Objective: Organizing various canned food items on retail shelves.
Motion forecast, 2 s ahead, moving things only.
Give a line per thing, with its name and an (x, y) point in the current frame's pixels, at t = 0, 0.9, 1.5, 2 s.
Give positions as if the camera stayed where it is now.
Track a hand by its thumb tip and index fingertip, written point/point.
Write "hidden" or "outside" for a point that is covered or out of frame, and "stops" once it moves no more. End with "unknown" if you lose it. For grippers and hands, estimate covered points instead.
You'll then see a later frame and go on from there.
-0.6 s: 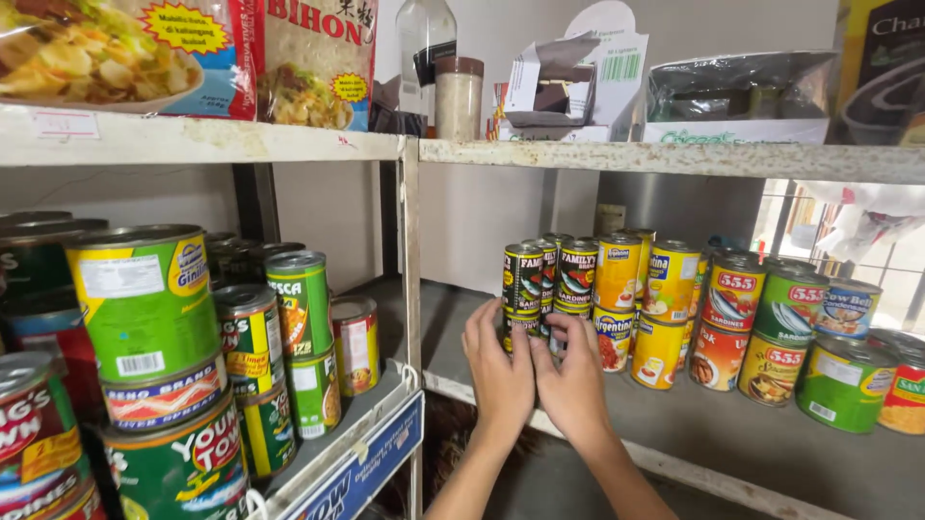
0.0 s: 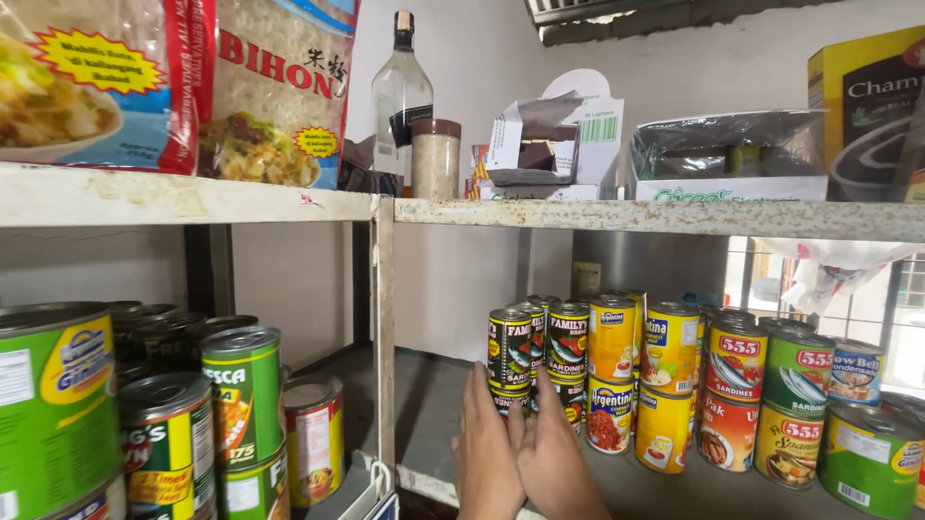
black Family's sardines can: (509, 348) (502, 353) (496, 367) (544, 468)
left hand: (517, 406)/(473, 364) (509, 414)/(474, 364) (499, 421)/(473, 395) outside/(494, 507)
right hand: (517, 408)/(542, 364) (514, 418)/(523, 372) (531, 450)/(526, 389) outside/(571, 468)

